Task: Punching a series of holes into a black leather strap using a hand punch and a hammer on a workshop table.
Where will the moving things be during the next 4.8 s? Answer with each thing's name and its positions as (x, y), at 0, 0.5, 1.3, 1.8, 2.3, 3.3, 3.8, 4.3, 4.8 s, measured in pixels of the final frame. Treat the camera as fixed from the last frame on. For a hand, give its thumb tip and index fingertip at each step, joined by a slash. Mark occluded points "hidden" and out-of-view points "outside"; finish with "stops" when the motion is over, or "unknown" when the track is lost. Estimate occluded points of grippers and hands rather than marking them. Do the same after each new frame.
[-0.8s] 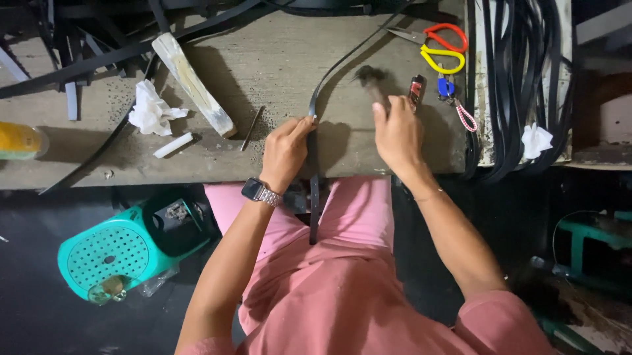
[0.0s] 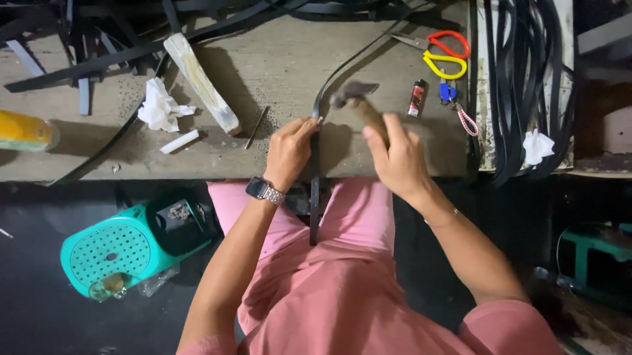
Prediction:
black leather strap: (317, 106) (317, 106) (317, 108) (317, 109) (318, 107) (318, 106) (317, 116) (325, 117) (320, 123)
wooden-handled hammer: (366, 111) (383, 103) (383, 103) (383, 103) (380, 97) (378, 104) (382, 111) stops
thin metal hand punch: (319, 120) (311, 114) (305, 110) (306, 112) (319, 117) (316, 114) (271, 117) (301, 193) (313, 200)
left hand: (311, 127)/(319, 124) (308, 122)/(313, 120) (307, 117)/(313, 113) (304, 118)/(313, 115) (311, 126)/(318, 122) (313, 122)/(317, 123) (285, 129)/(296, 136) (310, 201)/(314, 207) (320, 211)/(323, 216)
right hand: (368, 131)/(376, 121) (316, 141)/(320, 118) (321, 152)/(321, 131) (320, 154)/(321, 130) (382, 111)/(388, 105) (380, 121)/(386, 104) (307, 151)/(323, 117) (321, 115)/(320, 119) (324, 130)/(332, 103)

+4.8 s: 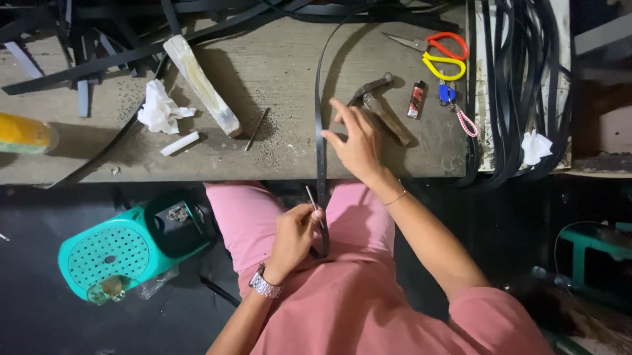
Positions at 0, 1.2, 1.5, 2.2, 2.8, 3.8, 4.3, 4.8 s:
thin metal hand punch: (313, 200) (305, 121) (308, 122) (311, 126) (316, 129) (320, 130) (277, 110) (313, 198)
left hand: (319, 211)/(322, 216) (310, 128)/(316, 130) (311, 128)/(317, 127) (314, 133)/(317, 133) (314, 137)/(317, 139) (315, 136)/(319, 136) (294, 121)/(302, 128) (320, 210)/(323, 220)
right hand: (323, 131)/(331, 103) (319, 159)/(320, 134) (318, 160)/(319, 133) (319, 161)/(319, 132) (375, 117)/(385, 114) (369, 122)/(378, 105) (317, 151)/(348, 111) (347, 148)/(342, 135)

